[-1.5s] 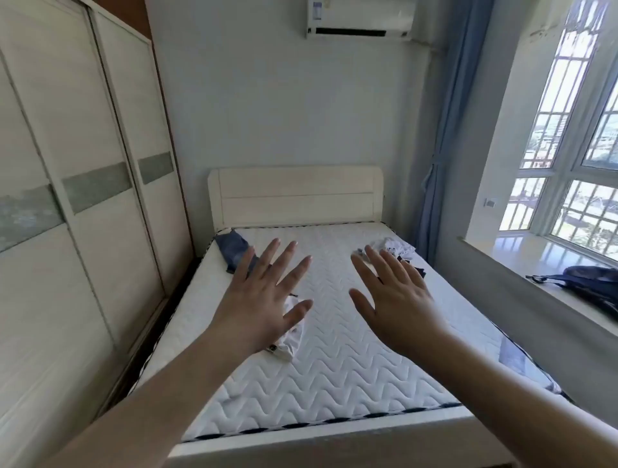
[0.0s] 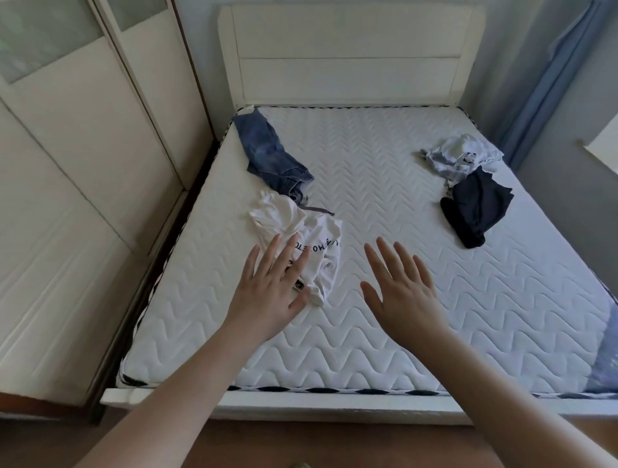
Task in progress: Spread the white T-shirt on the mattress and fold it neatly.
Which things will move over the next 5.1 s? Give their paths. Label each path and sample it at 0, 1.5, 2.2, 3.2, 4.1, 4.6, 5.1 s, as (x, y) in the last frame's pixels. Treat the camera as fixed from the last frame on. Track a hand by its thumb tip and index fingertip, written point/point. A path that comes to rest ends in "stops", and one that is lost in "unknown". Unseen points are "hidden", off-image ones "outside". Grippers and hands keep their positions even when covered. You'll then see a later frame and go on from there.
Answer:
white T-shirt with black lettering: (304, 236) (304, 236) (302, 247) (352, 233) (344, 213) (345, 231) (347, 215)
left hand: (310, 287)/(304, 247) (307, 290)/(313, 270) (310, 273)/(310, 275) (366, 147)/(355, 156) (332, 130)/(335, 110) (321, 143)/(299, 141) (327, 121)/(313, 115)
right hand: (365, 280)/(372, 241) (323, 287)/(327, 274) (334, 279)/(331, 281) (385, 186)/(390, 180) (395, 153)/(412, 153) (409, 129)/(415, 138) (431, 127)/(436, 137)

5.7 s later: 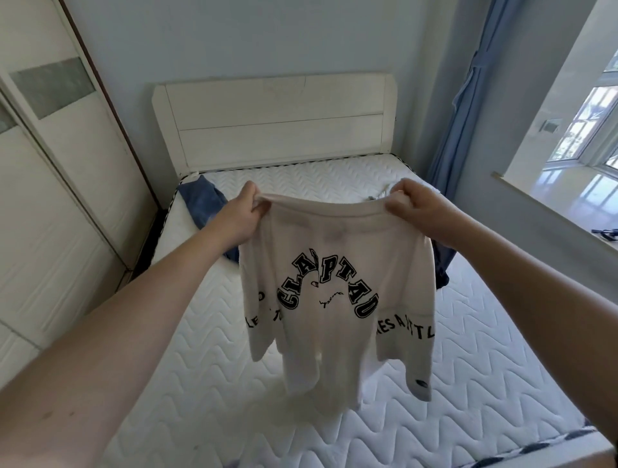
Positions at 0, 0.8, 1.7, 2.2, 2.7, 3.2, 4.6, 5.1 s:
white T-shirt with black lettering: (333, 294) (317, 293) (339, 298) (324, 313) (341, 295) (350, 297) (422, 284) (391, 315)
left hand: (269, 199)/(256, 204) (270, 225)/(266, 221) (354, 236)/(338, 222) (363, 216)/(348, 211) (296, 230)/(288, 212) (292, 245)/(278, 241) (372, 224)/(372, 245) (323, 269)/(325, 272)
right hand: (384, 202)/(389, 202) (399, 221)/(400, 221) (366, 200)/(352, 206) (340, 273)/(339, 270) (412, 221)/(396, 223) (438, 201)/(420, 203) (475, 218)/(471, 229) (427, 260)/(421, 261)

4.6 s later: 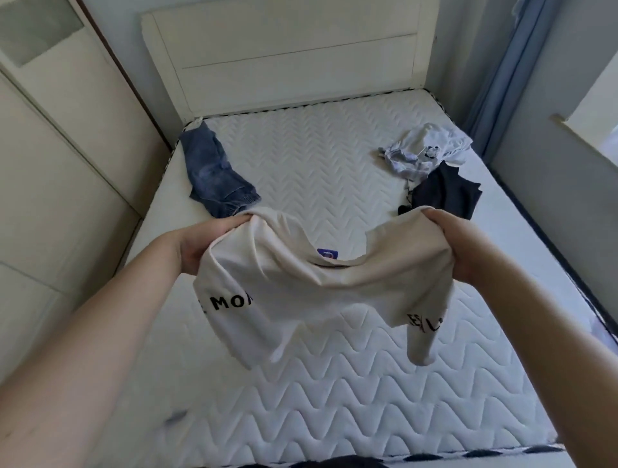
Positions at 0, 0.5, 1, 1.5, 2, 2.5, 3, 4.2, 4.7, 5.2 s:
white T-shirt with black lettering: (323, 294) (325, 308) (322, 297) (325, 303) (324, 306) (324, 313) (319, 319) (318, 317) stops
left hand: (260, 218)/(274, 239) (259, 250)/(263, 252) (282, 249)/(282, 241) (284, 393)/(251, 383) (266, 388)/(264, 386) (257, 382)/(257, 384) (233, 392)/(235, 377) (210, 386)/(219, 372) (219, 387)/(229, 373) (219, 366)/(229, 354)
right hand: (419, 209)/(415, 222) (387, 245)/(379, 246) (362, 254)/(359, 248) (366, 376)/(389, 357) (383, 363)/(385, 371) (391, 379)/(396, 383) (417, 392)/(409, 385) (434, 382)/(426, 382) (428, 389)/(424, 386) (442, 375)/(429, 369)

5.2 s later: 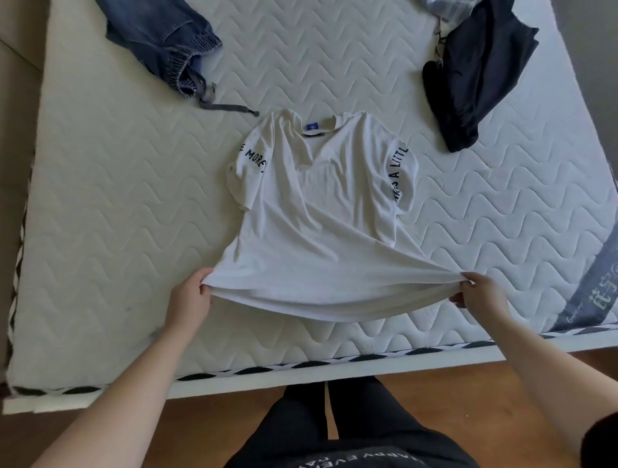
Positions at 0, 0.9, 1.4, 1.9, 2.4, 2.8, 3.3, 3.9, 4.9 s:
white T-shirt with black lettering: (323, 217) outside outside (304, 45) outside (318, 79) (322, 182) (324, 206) (321, 204)
left hand: (199, 288)/(211, 272) outside unknown
right hand: (469, 286)/(454, 279) outside unknown

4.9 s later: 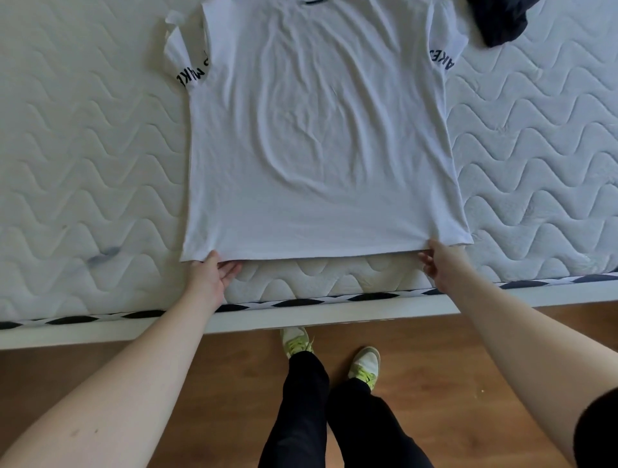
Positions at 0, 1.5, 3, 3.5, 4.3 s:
white T-shirt with black lettering: (321, 125) (324, 132) (335, 148) (335, 148) (335, 130)
left hand: (217, 251)/(221, 249) (201, 257)/(193, 261) (168, 103)/(167, 100) (185, 33)/(169, 35) (137, 66)/(122, 63)
right hand: (427, 241)/(432, 242) (468, 239)/(468, 240) (291, 98)/(299, 76) (232, 59)/(238, 33) (209, 57)/(219, 41)

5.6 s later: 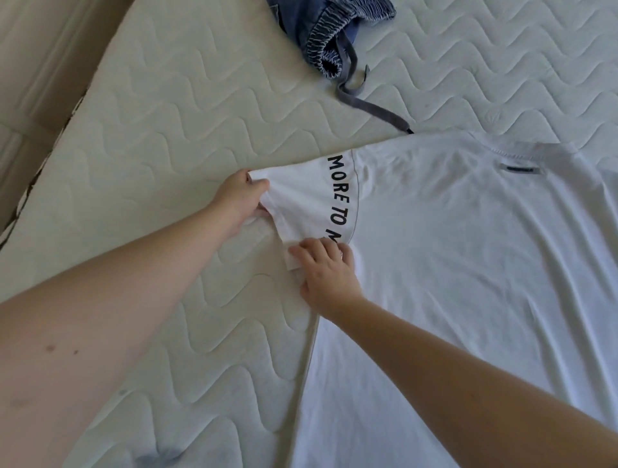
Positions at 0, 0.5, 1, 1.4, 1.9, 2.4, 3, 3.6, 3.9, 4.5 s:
white T-shirt with black lettering: (492, 323) (496, 328) (493, 330) (492, 330) (484, 342) (484, 342) (484, 342) (490, 322) (493, 318) (517, 318)
left hand: (265, 186)/(268, 184) (283, 199)/(275, 208) (297, 239)/(286, 243) (303, 274)/(297, 275) (340, 298)/(336, 285) (543, 343)/(554, 305) outside outside outside outside
right hand: (310, 283)/(296, 254) (323, 271)/(316, 269) (321, 302)/(317, 268) (335, 289)/(344, 251) (449, 311)/(457, 269) outside outside outside outside outside

